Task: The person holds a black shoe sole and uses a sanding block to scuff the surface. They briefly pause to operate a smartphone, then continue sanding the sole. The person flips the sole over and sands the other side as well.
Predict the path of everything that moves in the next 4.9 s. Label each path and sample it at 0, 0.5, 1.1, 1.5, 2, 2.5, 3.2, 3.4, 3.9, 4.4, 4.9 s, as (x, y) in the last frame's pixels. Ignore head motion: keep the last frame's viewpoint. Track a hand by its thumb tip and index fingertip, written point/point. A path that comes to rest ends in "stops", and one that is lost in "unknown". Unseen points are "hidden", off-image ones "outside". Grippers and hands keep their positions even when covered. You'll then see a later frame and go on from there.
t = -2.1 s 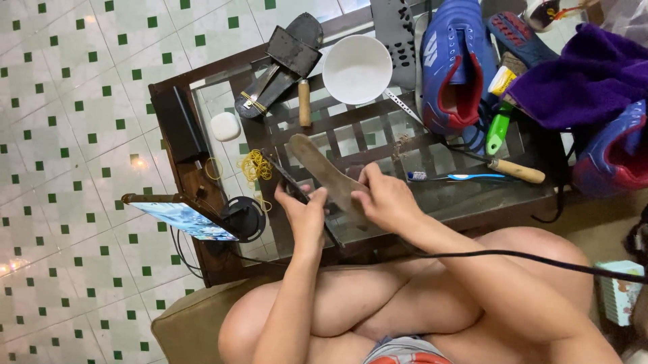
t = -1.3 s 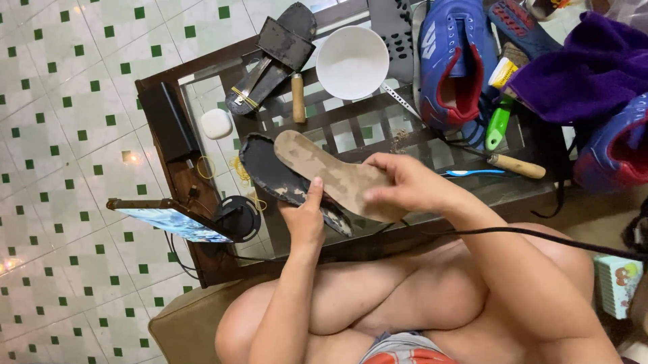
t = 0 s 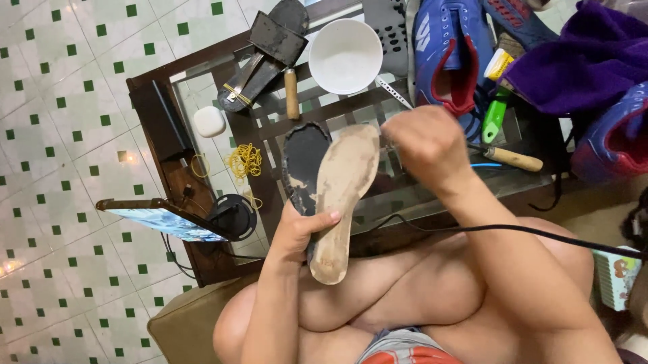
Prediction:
black shoe sole with worn tan patches: (304, 182) (271, 191) (281, 205) (314, 224) (323, 209) (321, 194) (321, 200) (321, 199) (325, 200) stops
tan insole: (339, 200) (304, 204) (297, 187) stops
small maroon sandpaper piece: hidden (358, 173) (353, 162) (338, 211) (344, 195) (350, 180) (352, 178) (360, 153) (368, 148) (374, 146) (377, 148)
left hand: (340, 217)/(328, 187) (313, 217)/(289, 189) (300, 213)/(295, 200) (319, 236)/(326, 219) (330, 241)/(343, 239) (340, 213)/(340, 222) (340, 219)/(343, 226) (343, 220)/(343, 227) (341, 217)/(344, 223) (346, 220)/(345, 226) (351, 216)/(349, 221)
right hand: (388, 131)/(377, 128) (371, 153)/(373, 144) (358, 166)/(361, 163) (345, 202)/(340, 207) (342, 201)/(345, 201) (346, 183)/(352, 187) (346, 186)/(351, 180) (341, 199)/(344, 192) (345, 190)/(351, 185) (351, 180)/(354, 182) (349, 183)/(355, 184)

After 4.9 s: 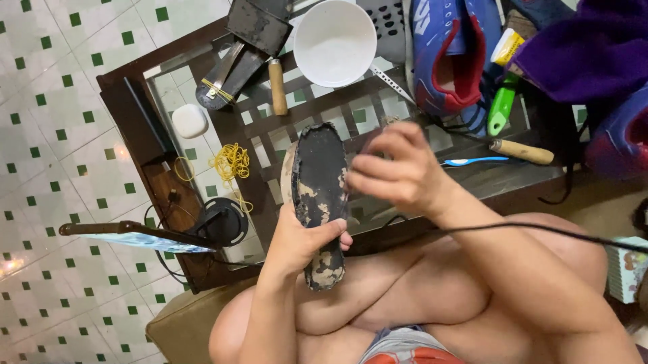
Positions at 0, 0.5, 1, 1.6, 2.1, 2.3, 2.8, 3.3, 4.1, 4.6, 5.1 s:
black shoe sole with worn tan patches: (321, 201) (323, 200) (322, 200) (324, 198) (331, 201) (333, 203) (326, 198) (327, 199) (326, 190) (335, 183) (333, 189)
small maroon sandpaper piece: (371, 147) (361, 163) (357, 170) (360, 168) (370, 151) (346, 176) (358, 170) (380, 135) (368, 146) (370, 154) (380, 128)
left hand: (346, 220)/(343, 225) (349, 223)/(344, 225) (346, 221)/(342, 222) (354, 232)/(349, 222) (356, 230)/(353, 229) (357, 227)/(354, 230) (355, 228)/(352, 230) (347, 224)/(347, 232) (346, 207)/(347, 216) (358, 191)/(348, 197) (362, 195)/(354, 201)
right hand: (341, 186)/(348, 186) (340, 196)/(348, 196) (339, 196)/(343, 195) (340, 212)/(336, 199) (333, 193)/(344, 180) (331, 182)/(339, 178) (335, 207)/(335, 195) (351, 174)/(357, 178) (367, 154)/(364, 151) (367, 155)/(362, 153) (352, 170)/(358, 171)

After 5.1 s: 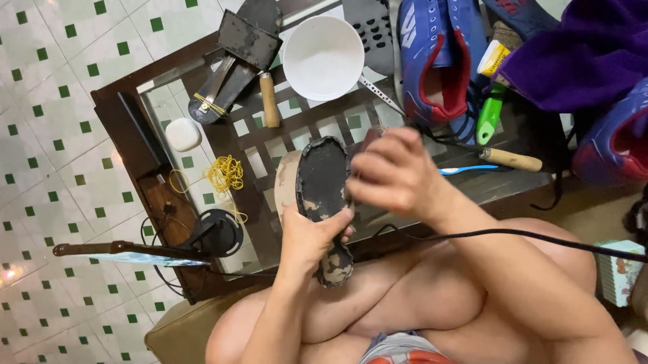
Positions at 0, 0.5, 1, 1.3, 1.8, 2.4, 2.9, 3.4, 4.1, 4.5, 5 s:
small maroon sandpaper piece: (370, 142) (370, 138) (363, 144) (364, 143) (357, 162) (357, 163) (360, 165) (356, 162) (356, 168) (368, 168) (351, 190)
left hand: (354, 207)/(347, 213) (349, 221)/(346, 227) (346, 224)/(346, 229) (346, 223)/(346, 227) (346, 225)/(345, 229) (346, 227)/(346, 226) (346, 225)/(346, 223) (342, 222)/(346, 220) (349, 231)/(350, 228) (340, 202)/(339, 204) (318, 187)/(339, 188)
right hand: (342, 183)/(350, 184) (347, 175)/(354, 184) (345, 183)/(352, 191) (344, 187)/(350, 191) (345, 194)/(348, 203) (343, 200)/(347, 209) (344, 200)/(350, 206) (343, 195)/(350, 198) (341, 196)/(347, 206) (370, 171)/(369, 172) (358, 183)/(355, 182)

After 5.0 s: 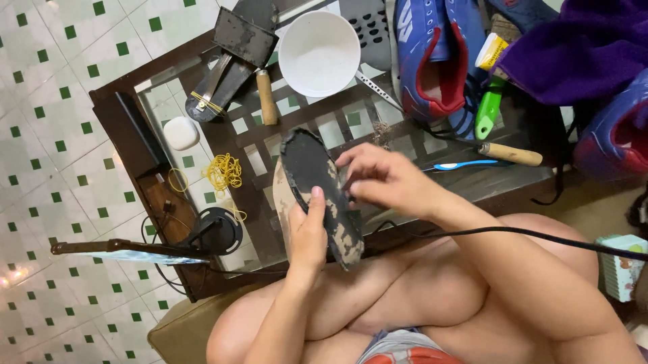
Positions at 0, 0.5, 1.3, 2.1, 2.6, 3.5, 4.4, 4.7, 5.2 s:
black shoe sole with worn tan patches: (320, 194) (335, 203) (350, 221) (330, 195) (323, 222) (318, 219) (319, 203) (318, 201) (328, 205)
small maroon sandpaper piece: (348, 188) (358, 184) (338, 190) (360, 176) (360, 181) hidden (342, 190) hidden hidden
left hand: (315, 186)/(337, 186) (330, 194)/(311, 173) (314, 179)/(324, 195) (330, 192)/(322, 174) (309, 216)/(347, 214) (280, 195)/(338, 229) (275, 177)/(342, 202) (274, 172)/(345, 202) (285, 167)/(347, 214)
right hand: (355, 181)/(352, 180) (358, 194)/(358, 197) (342, 193)/(349, 190) (355, 179)/(353, 181) (354, 180)/(348, 185) (331, 220)/(343, 208) (353, 157)/(343, 177) (352, 178)/(346, 178) (347, 184)/(351, 179)

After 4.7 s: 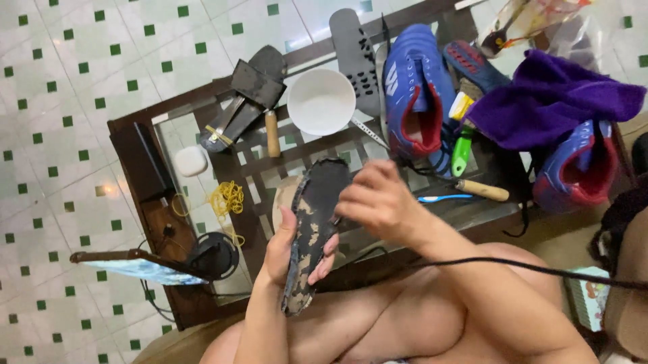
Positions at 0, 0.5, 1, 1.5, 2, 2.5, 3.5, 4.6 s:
black shoe sole with worn tan patches: (312, 231) (320, 234) (318, 230) (322, 232) (337, 235) (336, 229) (337, 232) (323, 223)
left hand: (274, 203)/(335, 232) (283, 199)/(337, 243) (284, 197)/(332, 244) (285, 196)/(335, 246) (298, 201)/(344, 257) (301, 202)/(347, 255) (294, 196)/(350, 246) (290, 192)/(341, 245)
right hand: (345, 207)/(339, 208) (340, 213)/(342, 210) (335, 224)/(337, 218) (339, 209)/(344, 196) (347, 202)/(344, 191) (347, 198)/(343, 199) (348, 201)/(348, 194) (335, 236)/(340, 224)

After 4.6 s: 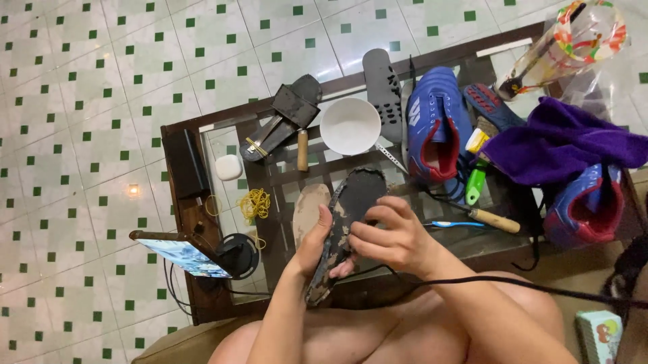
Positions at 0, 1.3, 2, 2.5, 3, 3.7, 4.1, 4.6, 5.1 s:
black shoe sole with worn tan patches: (339, 231) (339, 229) (349, 214) (360, 222) (360, 229) (361, 226) (358, 208) (346, 202) (355, 205)
small maroon sandpaper piece: hidden hidden (369, 209) (371, 200) (371, 206) (376, 202) (385, 197) (394, 191) (389, 198)
left hand: (312, 198)/(354, 253) (311, 196)/(355, 251) (357, 238)/(350, 208) (343, 220)/(351, 204) (344, 223)/(354, 206) (344, 224)/(352, 205) (338, 221)/(346, 203) (319, 213)/(329, 200) (334, 218)/(333, 203)
right hand: (351, 241)/(356, 233) (351, 244)/(354, 233) (375, 193)/(371, 201) (379, 196)/(369, 201) (379, 200)/(371, 202) (380, 198)/(372, 204) (363, 226)/(360, 230) (391, 185)/(391, 181) (383, 193)/(384, 190)

